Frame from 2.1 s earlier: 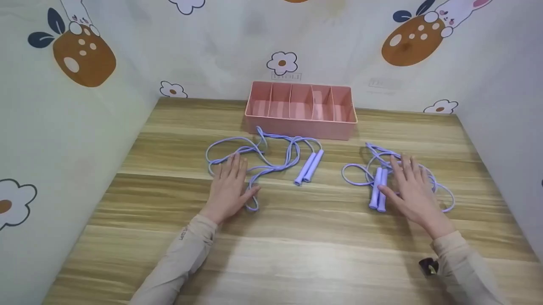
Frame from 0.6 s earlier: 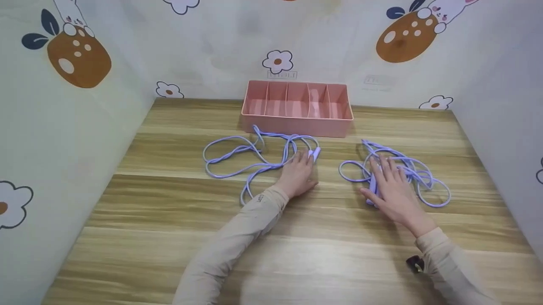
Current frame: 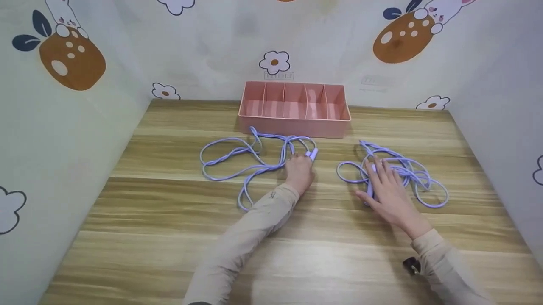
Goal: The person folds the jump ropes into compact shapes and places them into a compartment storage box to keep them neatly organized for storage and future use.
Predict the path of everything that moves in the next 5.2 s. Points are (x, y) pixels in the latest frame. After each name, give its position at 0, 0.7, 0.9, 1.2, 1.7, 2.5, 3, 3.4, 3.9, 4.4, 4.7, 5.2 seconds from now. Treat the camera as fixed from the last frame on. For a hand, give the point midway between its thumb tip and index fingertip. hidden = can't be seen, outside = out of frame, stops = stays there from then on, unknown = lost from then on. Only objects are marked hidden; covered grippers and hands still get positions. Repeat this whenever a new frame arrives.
lavender jump rope: (276, 159) (277, 158) (278, 158) (276, 159) (277, 158) (279, 158) (296, 164) (307, 170) (310, 173) (307, 161) (302, 157) (284, 146)
left hand: (305, 169) (302, 168) (298, 168) (294, 170) (291, 171) (287, 166) (299, 174) (306, 181) (309, 181) (305, 168) (297, 160) (278, 141)

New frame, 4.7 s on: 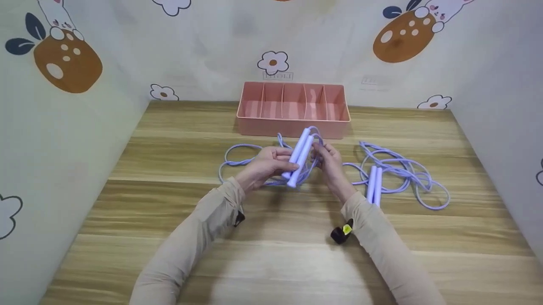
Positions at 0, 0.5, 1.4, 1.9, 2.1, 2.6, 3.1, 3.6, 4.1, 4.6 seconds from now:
lavender jump rope: (300, 159) (282, 149) (291, 156) (291, 167) (295, 170) (306, 176) (310, 165) (302, 150) (279, 141) (264, 135)
left hand: (296, 163) (276, 143) (286, 157) (289, 169) (289, 171) (295, 170) (288, 161) (284, 149) (269, 148) (257, 141)
right hand: (311, 148) (310, 152) (295, 171) (290, 170) (293, 167) (303, 168) (302, 157) (294, 148) (286, 152) (294, 160)

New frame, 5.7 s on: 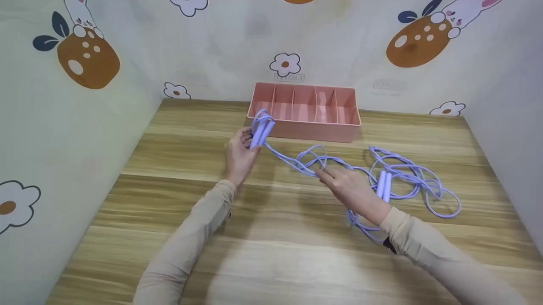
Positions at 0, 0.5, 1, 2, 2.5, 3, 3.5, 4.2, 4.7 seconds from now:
lavender jump rope: (263, 134) (294, 157) (315, 172) (311, 158) (304, 154) (287, 140) (272, 132) (244, 115) (240, 113)
left hand: (254, 140) (273, 161) (295, 174) (298, 162) (296, 158) (282, 150) (270, 142) (242, 122) (238, 122)
right hand: (315, 178) (309, 164) (305, 149) (305, 151) (309, 159) (294, 161) (297, 165) (305, 158) (303, 165)

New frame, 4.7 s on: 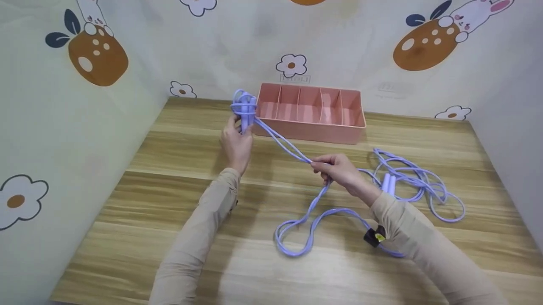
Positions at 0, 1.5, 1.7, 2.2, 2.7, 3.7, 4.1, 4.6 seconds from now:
lavender jump rope: (246, 113) (313, 172) (319, 179) (322, 181) (313, 159) (274, 131) (265, 128) (265, 132)
left hand: (244, 122) (296, 172) (302, 180) (304, 178) (300, 166) (272, 141) (264, 138) (257, 146)
right hand: (308, 166) (306, 146) (309, 142) (308, 146) (304, 153) (309, 174) (304, 174) (301, 189)

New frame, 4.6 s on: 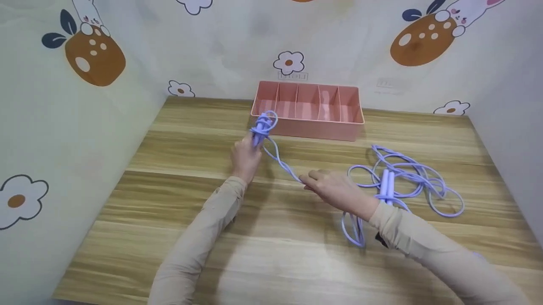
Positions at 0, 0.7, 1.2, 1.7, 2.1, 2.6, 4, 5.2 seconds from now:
lavender jump rope: (262, 130) (307, 166) (324, 187) (322, 174) (309, 155) (284, 134) (302, 156) (311, 166)
left hand: (255, 144) (286, 166) (308, 185) (307, 174) (296, 163) (280, 145) (287, 170) (296, 171)
right hand: (299, 185) (304, 154) (315, 138) (313, 146) (307, 162) (290, 175) (297, 172) (302, 152)

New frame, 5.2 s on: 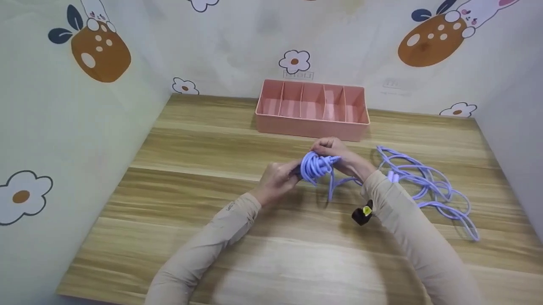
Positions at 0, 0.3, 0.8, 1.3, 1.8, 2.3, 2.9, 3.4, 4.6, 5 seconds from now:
lavender jump rope: (316, 166) (310, 155) (290, 137) (276, 125) (268, 113) (258, 107) (286, 137) (320, 168) (301, 138) (282, 127)
left hand: (301, 171) (298, 162) (287, 146) (274, 135) (265, 125) (256, 119) (269, 147) (297, 177) (291, 148) (275, 137)
right hand: (307, 152) (310, 153) (301, 167) (309, 180) (315, 166) (317, 178) (309, 172) (315, 137) (311, 159) (310, 170)

